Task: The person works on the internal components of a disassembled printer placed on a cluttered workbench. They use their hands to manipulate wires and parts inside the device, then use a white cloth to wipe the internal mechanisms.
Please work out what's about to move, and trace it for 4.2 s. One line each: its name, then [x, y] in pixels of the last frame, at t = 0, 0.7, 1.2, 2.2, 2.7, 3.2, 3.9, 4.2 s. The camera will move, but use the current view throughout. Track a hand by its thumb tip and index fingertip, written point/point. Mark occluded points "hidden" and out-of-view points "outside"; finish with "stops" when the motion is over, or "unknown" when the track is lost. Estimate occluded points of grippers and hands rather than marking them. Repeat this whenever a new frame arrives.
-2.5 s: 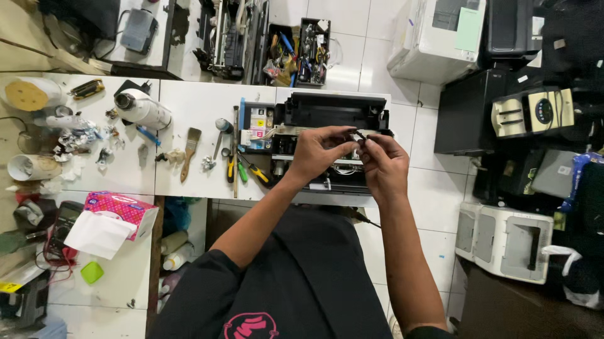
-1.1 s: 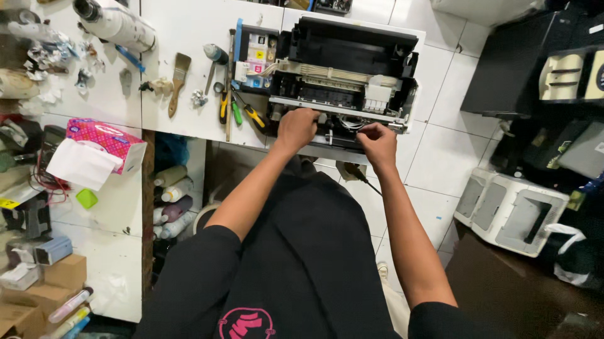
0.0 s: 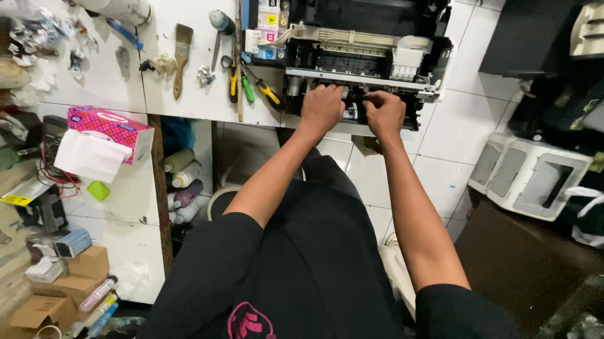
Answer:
small black plastic printer part: [361, 97] [380, 91] [403, 92] [358, 99] [362, 98] [364, 99] [384, 105] [388, 105]
left hand: [340, 101]/[341, 94] [339, 100]/[341, 93] [339, 101]/[340, 89] [332, 98]/[339, 92] [333, 96]/[341, 88] [335, 99]/[340, 89] [352, 92]/[355, 85] [365, 89]/[364, 79]
right hand: [365, 101]/[364, 94] [382, 95]/[383, 87] [406, 89]/[406, 81] [362, 102]/[358, 95] [365, 103]/[362, 96] [368, 103]/[362, 100] [388, 109]/[386, 101] [392, 108]/[389, 104]

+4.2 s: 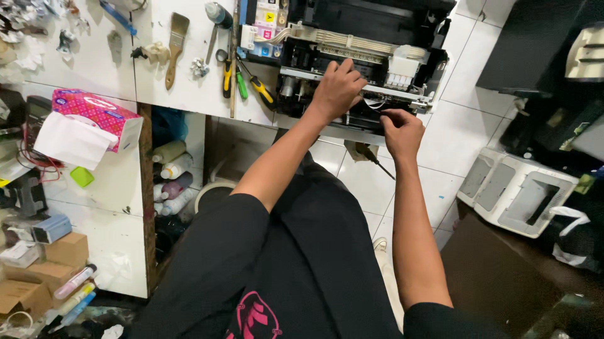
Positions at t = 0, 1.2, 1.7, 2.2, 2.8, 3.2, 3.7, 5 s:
small black plastic printer part: [380, 113] [355, 103] stops
left hand: [359, 95]/[358, 84] [326, 97]/[324, 99] [330, 102]/[328, 96] stops
right hand: [384, 116]/[381, 111] [356, 105]/[356, 98] [353, 106]/[352, 101] [353, 105]/[352, 98] stops

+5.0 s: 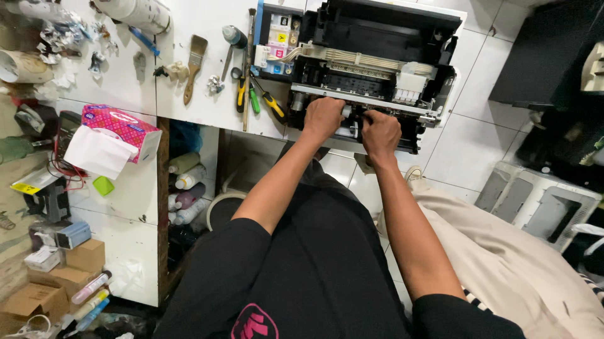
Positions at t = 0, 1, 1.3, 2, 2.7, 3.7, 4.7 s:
small black plastic printer part: [363, 115] [384, 121] [383, 118] [373, 116] [383, 116] [361, 116] [372, 131]
left hand: [343, 117]/[339, 111] [331, 113]/[336, 112] [332, 113]/[338, 109] [346, 120]/[339, 120] [330, 117]/[338, 110] [334, 122]/[341, 117] [371, 135]/[373, 121]
right hand: [366, 117]/[363, 114] [380, 120]/[380, 119] [381, 118]/[378, 115] [377, 116]/[371, 118] [380, 117]/[378, 115] [362, 117]/[360, 115] [382, 128]/[385, 121]

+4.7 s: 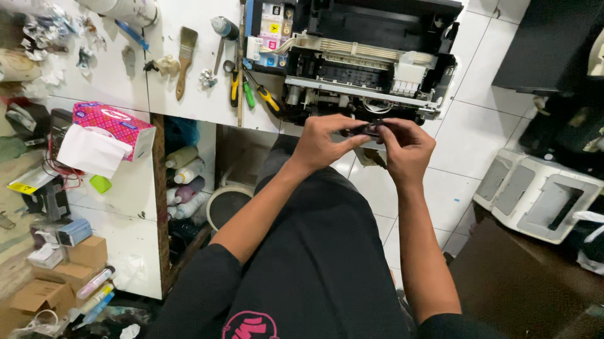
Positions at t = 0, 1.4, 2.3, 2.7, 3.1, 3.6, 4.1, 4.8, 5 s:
small black plastic printer part: [368, 130] [383, 135] [381, 136] [381, 135] [372, 112] [362, 111] [359, 109] [365, 112] [363, 112]
left hand: [367, 136]/[368, 120] [372, 139]/[374, 133] [360, 136]/[367, 134] [364, 136]/[370, 133] [361, 110]/[366, 105] [341, 108]/[351, 91] [335, 112]/[344, 101] [354, 128]/[349, 84] [353, 124]/[353, 93]
right hand: [379, 126]/[382, 119] [393, 126]/[406, 111] [396, 130]/[411, 116] [394, 130]/[402, 124] [378, 121]/[387, 108] [367, 118]/[366, 111] [360, 115]/[362, 107] [363, 116]/[367, 114] [362, 115]/[364, 112]

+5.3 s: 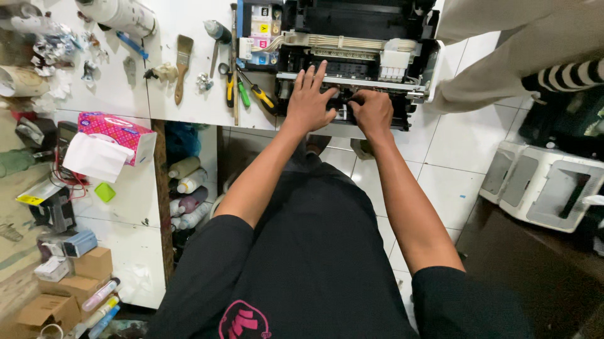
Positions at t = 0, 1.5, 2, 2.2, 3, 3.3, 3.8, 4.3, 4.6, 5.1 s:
left hand: [335, 109]/[335, 90] [336, 96]/[336, 91] [338, 90]/[336, 92] [340, 88]/[338, 90] [336, 93]/[333, 97] [338, 87]/[335, 91] [335, 82]/[332, 88] [336, 89]/[334, 89] [334, 90]/[334, 89] [332, 96]/[333, 90]

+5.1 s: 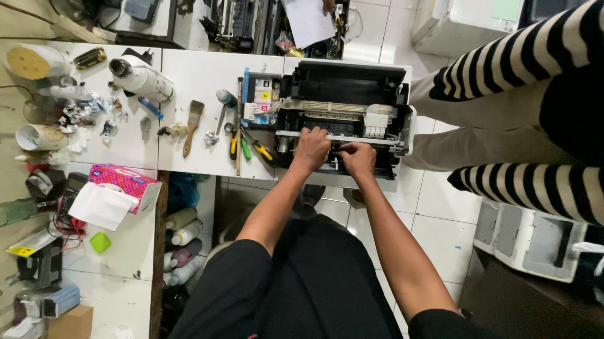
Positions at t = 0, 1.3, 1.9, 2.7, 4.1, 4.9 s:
small black plastic printer part: [341, 150] [343, 149] [340, 152] [363, 155] [372, 152] [373, 155]
left hand: [324, 151]/[325, 146] [323, 151]/[325, 146] [322, 151]/[325, 146] [322, 151]/[323, 146] [320, 151]/[323, 141] [365, 156]/[362, 150]
right hand: [341, 151]/[340, 145] [342, 153]/[342, 146] [342, 153]/[338, 148] [360, 156]/[358, 151] [371, 152]/[368, 150] [381, 153]/[375, 153]

